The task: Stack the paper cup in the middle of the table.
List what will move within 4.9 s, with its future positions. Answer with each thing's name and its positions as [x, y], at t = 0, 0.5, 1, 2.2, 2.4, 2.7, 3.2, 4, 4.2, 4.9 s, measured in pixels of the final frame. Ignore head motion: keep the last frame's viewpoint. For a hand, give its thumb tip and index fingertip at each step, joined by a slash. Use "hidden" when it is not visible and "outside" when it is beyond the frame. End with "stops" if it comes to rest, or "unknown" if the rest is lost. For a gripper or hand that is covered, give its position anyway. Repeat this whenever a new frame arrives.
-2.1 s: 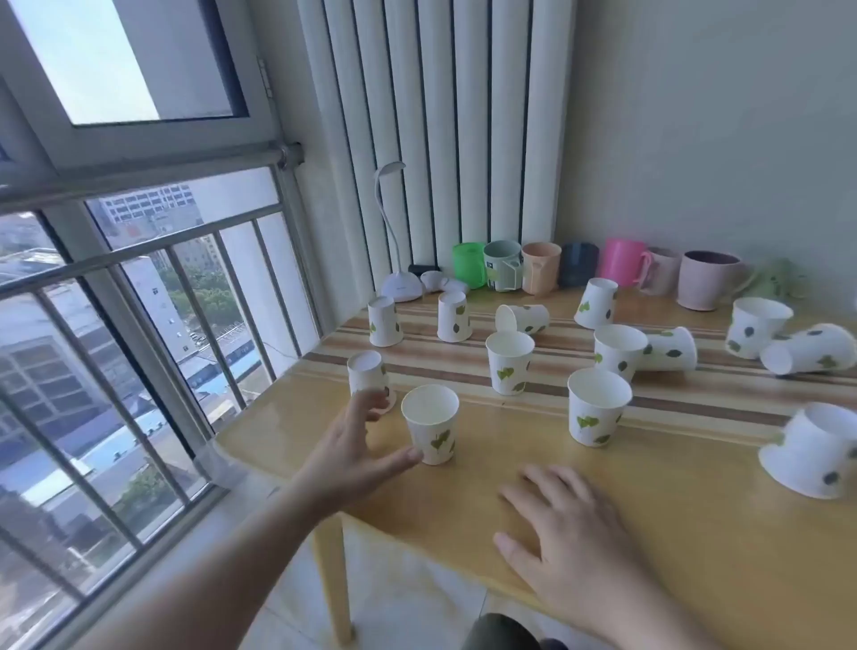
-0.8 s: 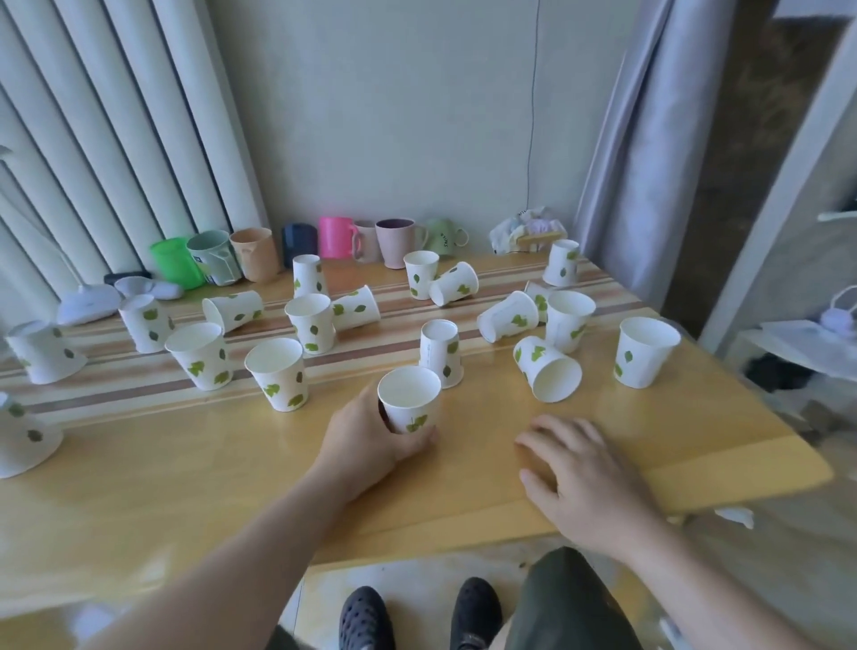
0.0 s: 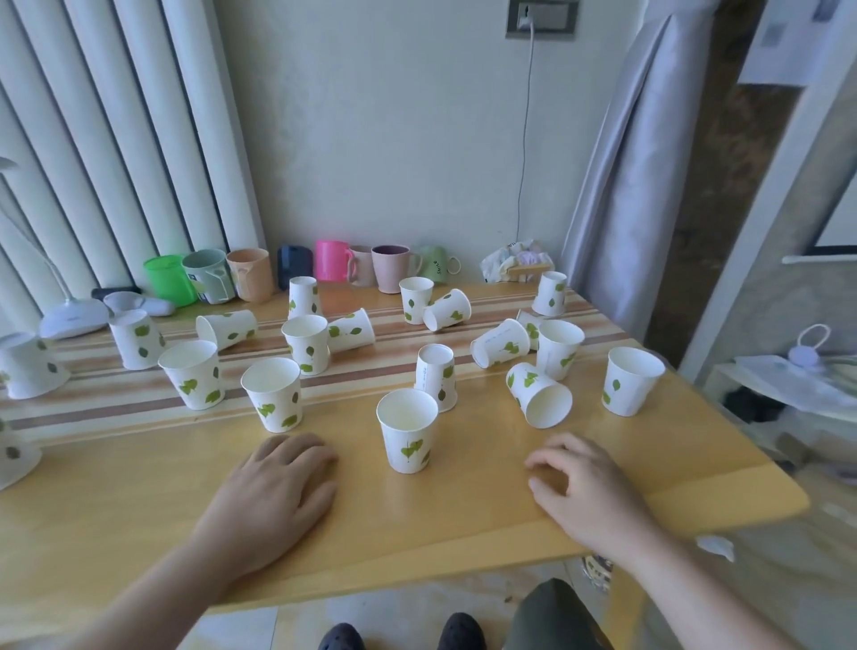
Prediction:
white paper cup with green leaves: [538, 395] [526, 383] [515, 394] [407, 411] hidden hidden hidden hidden hidden hidden
white paper cup with green leaves: [273, 394] [273, 394] [273, 394] [273, 394] [273, 394] [273, 394] [275, 391] [412, 376] [413, 391] hidden
left hand: [330, 481]/[336, 456] [330, 480]/[337, 457] [329, 479]/[335, 458] [330, 477]/[331, 457] [307, 466]/[312, 468] [277, 410]/[225, 389] [308, 409]/[270, 377] [429, 414]/[416, 359] [432, 426]/[412, 367] [341, 432]/[331, 401]
right hand: [532, 481]/[524, 469] [513, 410]/[544, 369] [499, 405]/[516, 352] [389, 461]/[410, 368] [406, 480]/[405, 403] [469, 444]/[464, 427] [462, 429]/[476, 411] [463, 431]/[475, 418] [463, 430]/[474, 415] [467, 414]/[475, 345]

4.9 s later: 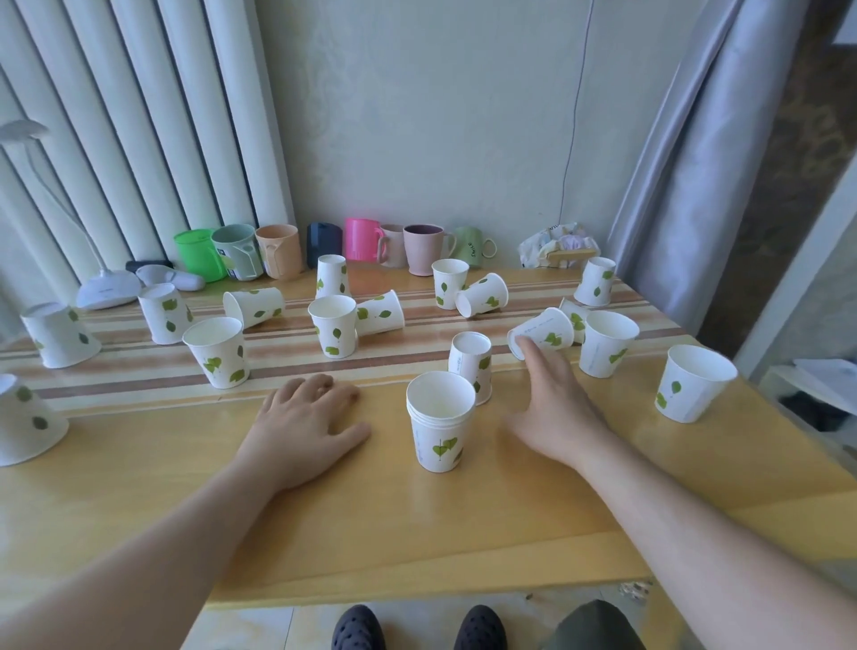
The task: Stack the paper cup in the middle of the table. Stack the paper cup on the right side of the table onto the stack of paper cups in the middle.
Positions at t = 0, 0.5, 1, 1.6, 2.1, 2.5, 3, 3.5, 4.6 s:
white paper cup with green leaves: [439, 434] [439, 434] [439, 434] [439, 434] [438, 434] [438, 422] [362, 387] [362, 393] [368, 387]
white paper cup with green leaves: [470, 366] [512, 369] [473, 311] [437, 396] hidden hidden hidden hidden hidden
white paper cup with green leaves: [692, 383] [692, 383] [692, 383] [692, 383] [692, 383] [692, 382] [552, 351] [366, 322] hidden
left hand: [367, 422]/[357, 388] [361, 419]/[356, 388] [359, 422]/[354, 388] [362, 421]/[354, 390] [453, 484]/[436, 408] [465, 454]/[427, 389] [389, 409]/[349, 367] [392, 412]/[363, 400] [391, 414]/[363, 400]
right hand: [503, 410]/[515, 335] [511, 393]/[524, 360] [449, 344]/[464, 297] [449, 435]/[467, 361] [686, 455]/[708, 437] [656, 391]/[723, 372] [521, 364]/[547, 341] [339, 354]/[363, 319] [574, 344]/[611, 325]

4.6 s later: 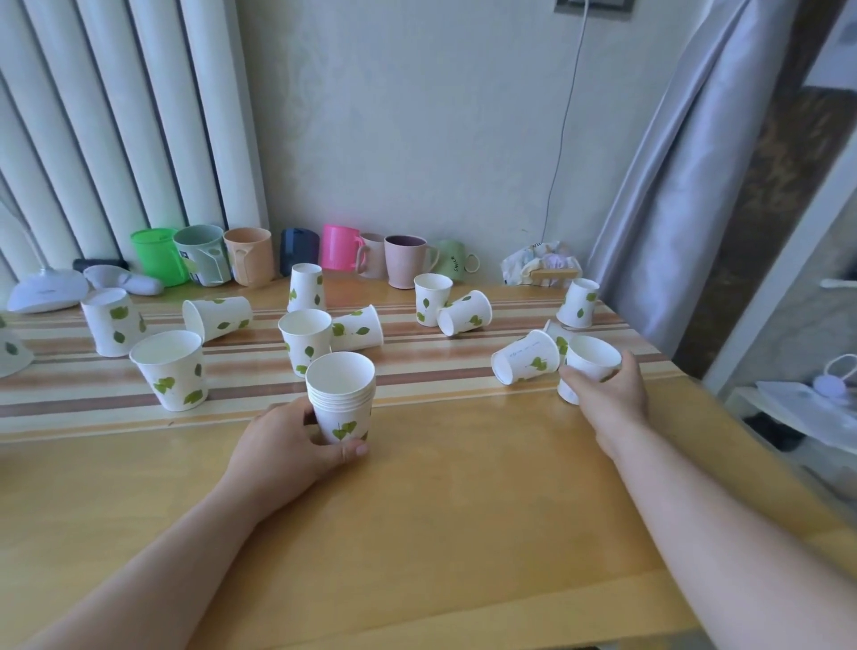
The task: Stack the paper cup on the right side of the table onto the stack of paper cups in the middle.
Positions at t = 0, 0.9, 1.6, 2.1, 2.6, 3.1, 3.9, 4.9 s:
white paper cup with green leaves: [343, 415] [338, 419] [345, 415] [345, 415] [343, 415] [343, 414] [346, 416] [360, 396]
white paper cup with green leaves: [588, 367] [334, 372] hidden hidden hidden hidden hidden hidden
white paper cup with green leaves: [525, 358] [525, 358] [522, 358] [481, 355] [408, 311] [348, 365] hidden hidden
white paper cup with green leaves: [558, 339] [558, 339] [558, 339] [558, 339] [558, 339] [558, 339] [536, 340] [367, 328]
left hand: [367, 444]/[336, 427] [367, 436]/[339, 418] [370, 437]/[340, 412] [370, 438]/[340, 414] [369, 437]/[337, 421] [366, 442]/[334, 411] [367, 444]/[335, 397] [379, 428]/[365, 404]
right hand: [561, 369]/[598, 350] [330, 398]/[359, 343] [528, 339]/[540, 349] [473, 363]/[490, 351] [389, 306]/[426, 288] [411, 361]/[429, 309] [510, 358]/[544, 321] [378, 385]/[391, 314]

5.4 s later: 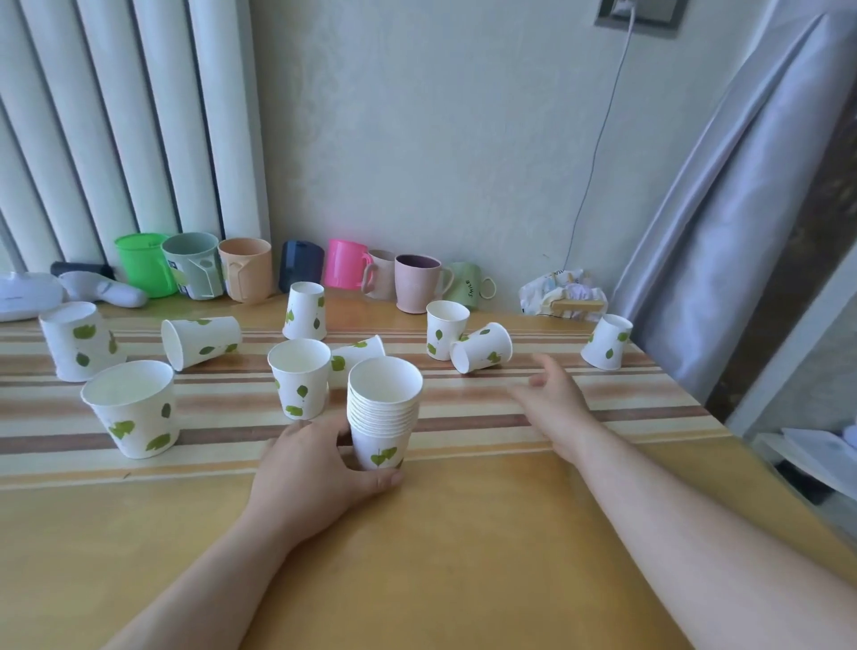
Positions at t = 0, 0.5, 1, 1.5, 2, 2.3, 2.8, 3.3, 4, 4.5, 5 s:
white paper cup with green leaves: [382, 444] [383, 445] [383, 448] [370, 460] [439, 416] [469, 409] [427, 422] [282, 483] stops
white paper cup with green leaves: [482, 348] [485, 366] [424, 344] [373, 395] hidden hidden hidden hidden hidden hidden hidden
white paper cup with green leaves: [608, 342] [608, 342] [608, 342] [608, 342] [608, 342] [605, 338] [610, 385] [328, 330] hidden hidden hidden
white paper cup with green leaves: [300, 378] [300, 378] [300, 378] [300, 378] [300, 378] [300, 378] [300, 378] [300, 378] [300, 378] [280, 361] [348, 304]
left hand: [400, 477]/[371, 447] [397, 477]/[369, 451] [401, 484]/[372, 452] [389, 508]/[375, 454] [457, 450]/[427, 424] [484, 438]/[458, 417] [446, 462]/[420, 434] [302, 525]/[272, 500] [299, 513]/[272, 485] [301, 514]/[279, 475] [311, 524]/[273, 493]
right hand: [508, 384]/[530, 353] [498, 355]/[498, 365] [420, 339]/[483, 278] [360, 443]/[418, 319] [589, 389]/[602, 349] [589, 353]/[610, 325] [608, 422]/[614, 399] [282, 390]/[313, 326] [360, 418]/[342, 360] [268, 364]/[279, 333] [334, 312]/[348, 265]

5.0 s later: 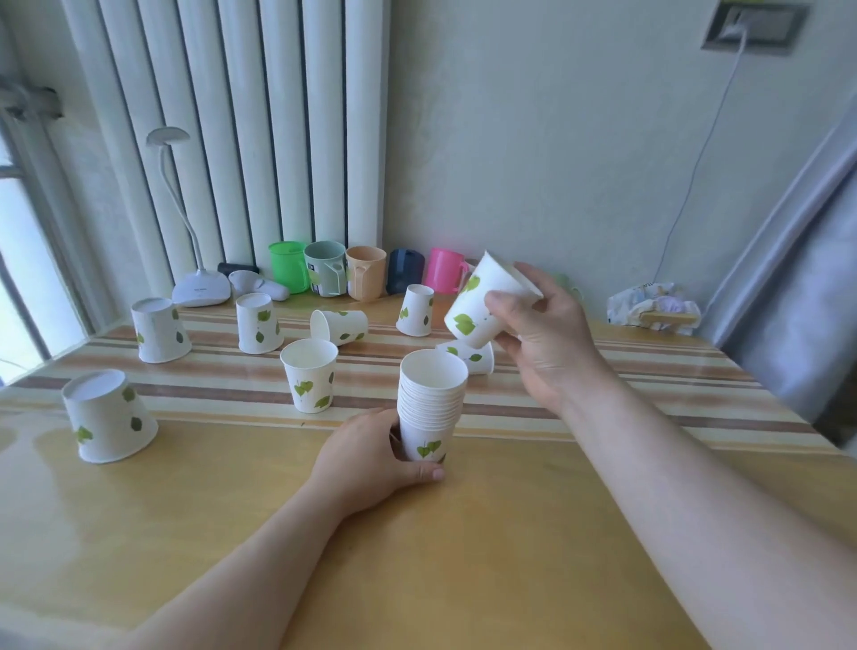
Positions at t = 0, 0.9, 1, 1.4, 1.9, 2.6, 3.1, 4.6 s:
white paper cup with green leaves: [427, 441] [430, 439] [431, 439] [431, 439] [429, 439] [428, 441] [443, 418] [444, 428]
white paper cup with green leaves: [469, 357] [469, 357] [473, 350] [488, 364] [497, 388] [441, 356] hidden hidden
white paper cup with green leaves: [538, 326] [538, 326] [538, 326] [538, 326] [538, 326] [538, 326] [538, 326] [464, 338]
left hand: [451, 474]/[417, 447] [440, 460]/[415, 439] [440, 461]/[415, 439] [441, 460]/[413, 438] [441, 461]/[416, 444] [444, 462]/[416, 448] [455, 447]/[438, 414] [462, 451]/[436, 428]
right hand: [485, 305]/[493, 269] [493, 380]/[503, 357] [487, 372]/[488, 355] [494, 359]/[494, 365] [481, 397]/[507, 337] [423, 384]/[449, 304] [529, 352]/[559, 324] [441, 371]/[457, 324]

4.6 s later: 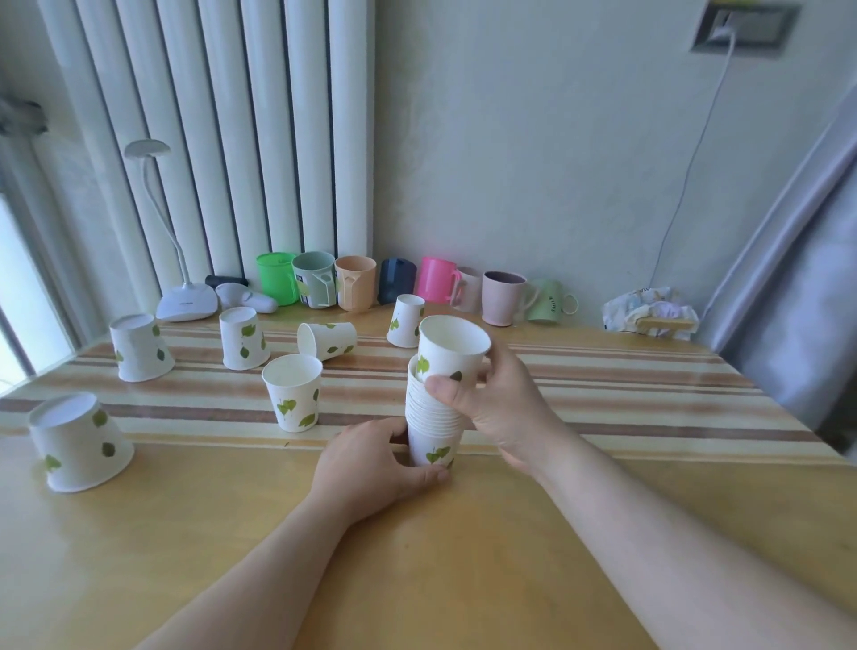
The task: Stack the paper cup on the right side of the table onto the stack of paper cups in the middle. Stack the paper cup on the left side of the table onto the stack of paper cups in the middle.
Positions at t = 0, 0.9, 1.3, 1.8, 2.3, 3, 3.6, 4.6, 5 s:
white paper cup with green leaves: [433, 446] [450, 440] [450, 442] [457, 440] stops
white paper cup with green leaves: [293, 391] [293, 391] [367, 322] [472, 355] hidden hidden hidden hidden hidden
white paper cup with green leaves: [327, 340] [327, 340] [327, 340] [327, 340] [329, 338] [392, 310] [468, 341] hidden hidden
white paper cup with green leaves: [406, 320] [406, 320] [406, 320] [406, 320] [406, 320] [406, 320] hidden [391, 333] [366, 362]
left hand: [451, 471]/[424, 446] [318, 387]/[244, 336] [386, 316]/[360, 316] [500, 386]/[457, 313] [340, 336]/[307, 338] [412, 307]/[364, 281] [496, 355]/[466, 293] [381, 334]/[389, 309] [380, 383]/[366, 363]
right hand: [425, 389]/[443, 338] [431, 464]/[450, 424] [432, 462]/[450, 422] [440, 455]/[460, 421] stops

